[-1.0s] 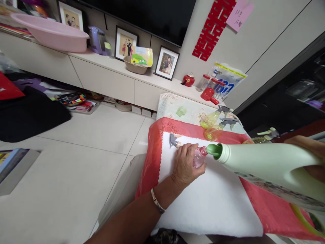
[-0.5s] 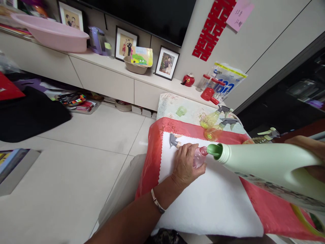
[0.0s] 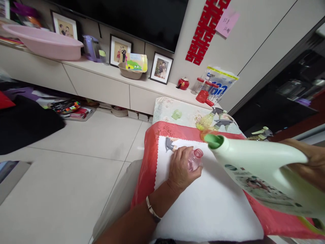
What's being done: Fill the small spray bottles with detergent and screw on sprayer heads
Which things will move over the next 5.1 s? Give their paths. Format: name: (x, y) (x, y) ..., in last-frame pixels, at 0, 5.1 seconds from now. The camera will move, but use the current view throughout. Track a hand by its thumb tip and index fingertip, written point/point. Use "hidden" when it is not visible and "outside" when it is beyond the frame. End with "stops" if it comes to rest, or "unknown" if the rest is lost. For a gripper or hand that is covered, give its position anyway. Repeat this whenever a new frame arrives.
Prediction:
pale green detergent jug: (267, 173) (232, 144)
left hand: (198, 165)/(194, 148) (193, 174)/(187, 147)

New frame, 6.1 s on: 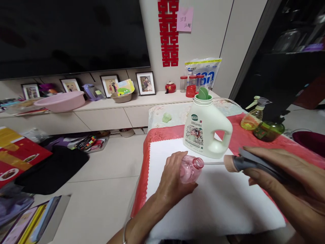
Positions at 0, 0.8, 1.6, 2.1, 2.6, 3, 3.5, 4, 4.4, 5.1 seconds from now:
small clear pink bottle: (190, 170) (193, 174) (192, 177) (191, 176) (193, 176) (193, 177) (194, 178) (191, 175) (190, 176) (191, 178)
grey and peach sprayer head: (249, 163) (207, 158) (198, 156) (195, 157) (195, 159) (193, 158) (195, 159) (196, 161) stops
left hand: (190, 181)/(187, 153) (198, 189)/(190, 157) (194, 161)/(195, 156) (193, 162)/(196, 160) (192, 162)/(194, 161) (193, 161)/(195, 157) (192, 162)/(197, 160) (191, 166)/(191, 159) (191, 163)/(194, 160) (187, 161)/(186, 156)
right hand: (249, 168)/(242, 154) (210, 159)/(207, 148) (201, 156)/(205, 134) (218, 157)/(198, 151) (212, 153)/(198, 160) (200, 166)/(195, 161) (197, 162)/(188, 161) (195, 164)/(192, 161) (200, 163)/(192, 167) (197, 166)/(193, 167)

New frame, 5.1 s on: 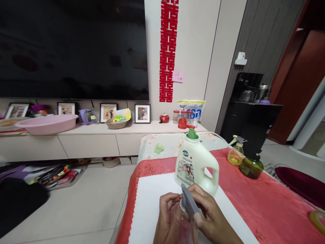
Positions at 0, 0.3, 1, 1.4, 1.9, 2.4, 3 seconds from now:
left hand: (179, 204)/(179, 197) (179, 205)/(178, 198) (179, 207)/(185, 200) (180, 209)/(186, 202) (183, 215)/(187, 208) (182, 208)/(188, 202) (184, 210)/(188, 201)
right hand: (190, 210)/(185, 211) (185, 210)/(185, 214) (175, 214)/(188, 210) (188, 212)/(185, 212) (184, 223)/(185, 208) (186, 220)/(181, 209) (186, 219)/(180, 209)

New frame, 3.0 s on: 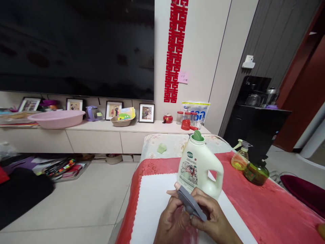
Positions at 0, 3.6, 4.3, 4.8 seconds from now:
small clear pink bottle: (187, 230) (183, 224) (187, 221) (189, 221)
left hand: (188, 211)/(192, 203) (191, 215)/(192, 208) (197, 220)/(190, 203) (201, 226)/(189, 202)

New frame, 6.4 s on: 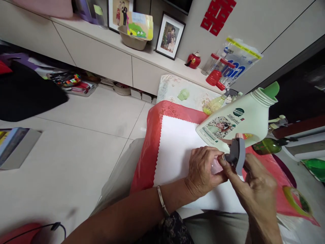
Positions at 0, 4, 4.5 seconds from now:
grey and peach sprayer head: (237, 153) (242, 159) (241, 157)
left hand: (225, 165)/(224, 155) (229, 165)/(225, 154) (231, 167)/(225, 154)

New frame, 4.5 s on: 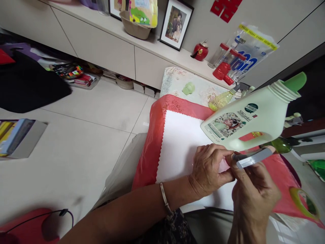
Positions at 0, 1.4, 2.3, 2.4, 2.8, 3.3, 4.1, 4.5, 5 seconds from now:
small clear pink bottle: (222, 165) (223, 166) (223, 168) (223, 167) (222, 167) (220, 165) (246, 167) (246, 160) (250, 167)
grey and peach sprayer head: (252, 158) (251, 160) (252, 158) (251, 158) (251, 157) (252, 157) (314, 153) (317, 148) outside
left hand: (240, 168)/(233, 153) (240, 166)/(234, 148) (229, 163)/(236, 152) (229, 166)/(237, 153) (229, 171)/(227, 144) (230, 170)/(221, 141) (228, 153)/(235, 154) (237, 164)/(230, 141) (229, 155)/(230, 146)
right hand: (233, 164)/(237, 162) (239, 167)/(237, 158) (230, 164)/(237, 158) (230, 164)/(237, 156) (231, 166)/(234, 153) (230, 162)/(234, 154) (297, 167)/(290, 159) (260, 165)/(264, 145) (266, 180)/(276, 148)

